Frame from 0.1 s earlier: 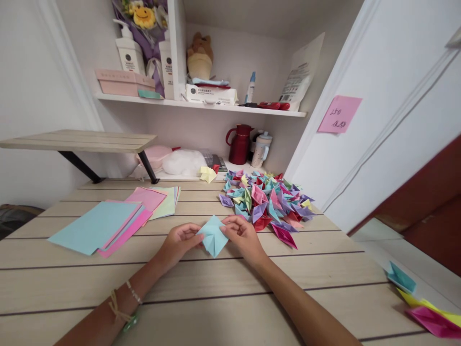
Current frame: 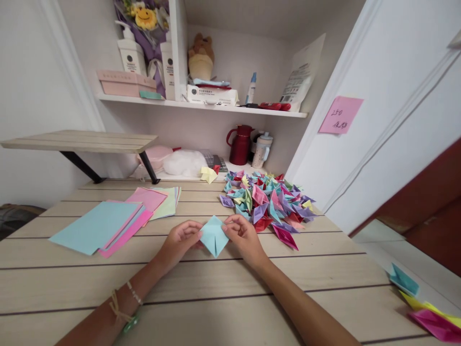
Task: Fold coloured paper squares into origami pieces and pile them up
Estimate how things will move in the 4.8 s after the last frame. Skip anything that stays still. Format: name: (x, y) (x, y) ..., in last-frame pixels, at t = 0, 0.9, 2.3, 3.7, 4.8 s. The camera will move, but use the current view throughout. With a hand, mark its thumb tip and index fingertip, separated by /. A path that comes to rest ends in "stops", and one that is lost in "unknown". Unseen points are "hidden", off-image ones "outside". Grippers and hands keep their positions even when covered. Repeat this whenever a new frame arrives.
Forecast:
light blue origami paper: (214, 236) (213, 242) (211, 227) (208, 233) (212, 230)
right hand: (224, 229)/(225, 225) (222, 233)/(220, 216) (221, 239)/(220, 224) (221, 236)/(216, 232) (219, 237)/(219, 220)

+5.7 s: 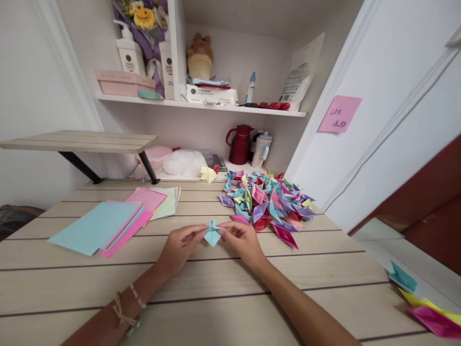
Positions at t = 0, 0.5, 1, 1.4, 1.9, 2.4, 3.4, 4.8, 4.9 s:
light blue origami paper: (212, 233) (212, 240) (209, 237) (209, 238) (214, 240) (211, 238) (209, 243) (204, 224) (204, 227)
left hand: (204, 236)/(209, 228) (206, 237)/(205, 233) (208, 243)/(209, 232) (207, 239)/(209, 242) (208, 240)/(211, 233) (208, 239)/(211, 235) (206, 235)/(207, 240) (200, 229)/(200, 228) (202, 232)/(203, 228)
right hand: (221, 233)/(218, 228) (219, 233)/(219, 231) (218, 239)/(214, 233) (217, 240)/(214, 243) (222, 244)/(217, 238) (220, 243)/(216, 236) (218, 248)/(214, 247) (223, 234)/(220, 222) (223, 233)/(218, 228)

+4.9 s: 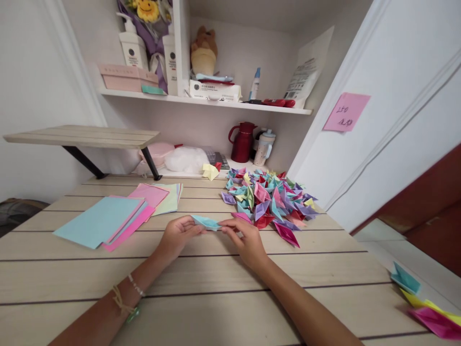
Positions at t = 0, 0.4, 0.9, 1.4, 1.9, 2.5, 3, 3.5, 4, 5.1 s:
light blue origami paper: (206, 223) (254, 192) hidden hidden hidden hidden hidden hidden hidden hidden
light pink origami paper: (150, 194) (150, 194) (150, 194) (150, 194) (149, 194) (150, 194) (148, 197) (159, 200) (212, 224) (211, 229)
left hand: (204, 227)/(204, 223) (185, 216)/(185, 207) (165, 214)/(165, 208) (163, 209)/(162, 208) (152, 211)/(158, 202) (159, 209)/(160, 205) (155, 204)/(151, 203) (156, 199)/(156, 200) (197, 219)/(195, 215) (206, 234)/(209, 224)
right hand: (225, 229)/(220, 223) (264, 203)/(262, 196) (241, 219)/(239, 204) (232, 226)/(225, 218) (230, 229)/(222, 224) (228, 231)/(218, 227) (227, 233)/(218, 230) (223, 233)/(221, 217) (229, 225)/(227, 225) (220, 243)/(215, 233)

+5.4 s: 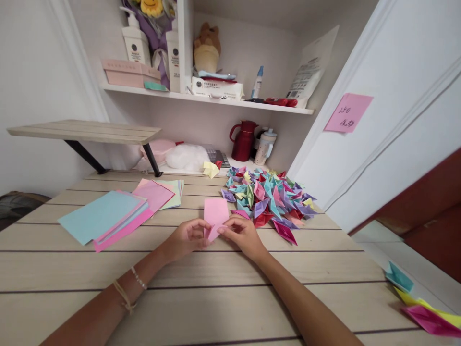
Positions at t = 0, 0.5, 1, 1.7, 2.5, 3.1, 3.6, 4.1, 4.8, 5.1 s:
light pink origami paper: (215, 217) (215, 219) (207, 238) (211, 227) (212, 231) (213, 233) (213, 233) (216, 232) (210, 230) (211, 229)
left hand: (210, 243)/(211, 232) (209, 234)/(204, 214) unknown
right hand: (220, 232)/(221, 232) (223, 226)/(228, 206) (220, 239)/(215, 233) (219, 233)/(220, 221) (214, 238)/(215, 219) (217, 235)/(215, 217) (217, 232)/(210, 222) (224, 228)/(216, 218) (222, 226)/(219, 224) (223, 226)/(220, 222)

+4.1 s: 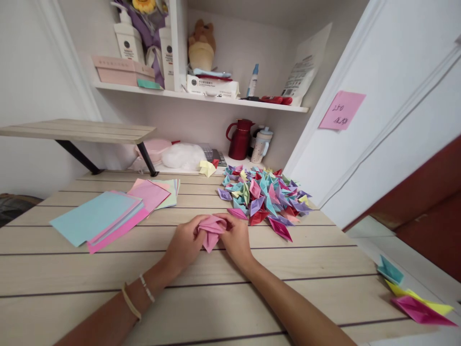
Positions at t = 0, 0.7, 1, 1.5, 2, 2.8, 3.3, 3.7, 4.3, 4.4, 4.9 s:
light pink origami paper: (212, 231) (206, 229) (207, 228) (205, 226) (206, 226) (208, 229) (210, 230) (205, 233) (208, 226) (209, 226) (212, 214)
left hand: (204, 230)/(212, 218) (202, 232)/(203, 220) (198, 222)/(199, 223) (197, 222)/(198, 219) (201, 227)/(202, 225) (204, 236)/(202, 227) (204, 227)/(205, 227) (201, 228)/(199, 219) (204, 231)/(209, 224) (203, 228)/(208, 223) (202, 228)/(199, 210)
right hand: (220, 227)/(212, 217) (217, 225)/(215, 223) (219, 225)/(216, 221) (218, 223)/(217, 219) (214, 228)/(208, 224) (213, 230)/(208, 226) (215, 228)/(208, 226) (213, 236)/(206, 228) (215, 226)/(210, 222) (214, 228)/(210, 222) (219, 223)/(216, 215)

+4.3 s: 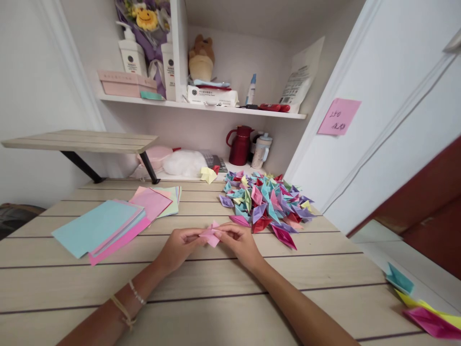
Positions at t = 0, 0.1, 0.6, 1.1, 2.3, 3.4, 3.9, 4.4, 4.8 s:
light pink origami paper: (211, 235) (212, 234) (215, 223) (209, 232) (207, 236) (213, 244) (210, 244) (208, 247) (207, 249)
left hand: (207, 240)/(211, 232) (206, 237)/(211, 231) (205, 236)/(202, 218) (205, 237)/(206, 226) (207, 242)/(208, 231) (209, 239)/(210, 238) (211, 242)/(214, 249) (207, 239)/(210, 245) (207, 237)/(207, 241)
right hand: (218, 235)/(213, 231) (217, 236)/(213, 230) (222, 232)/(219, 224) (217, 239)/(213, 232) (214, 243)/(210, 232) (221, 242)/(214, 240) (215, 242)/(211, 236) (216, 250)/(215, 248) (214, 250)/(213, 251)

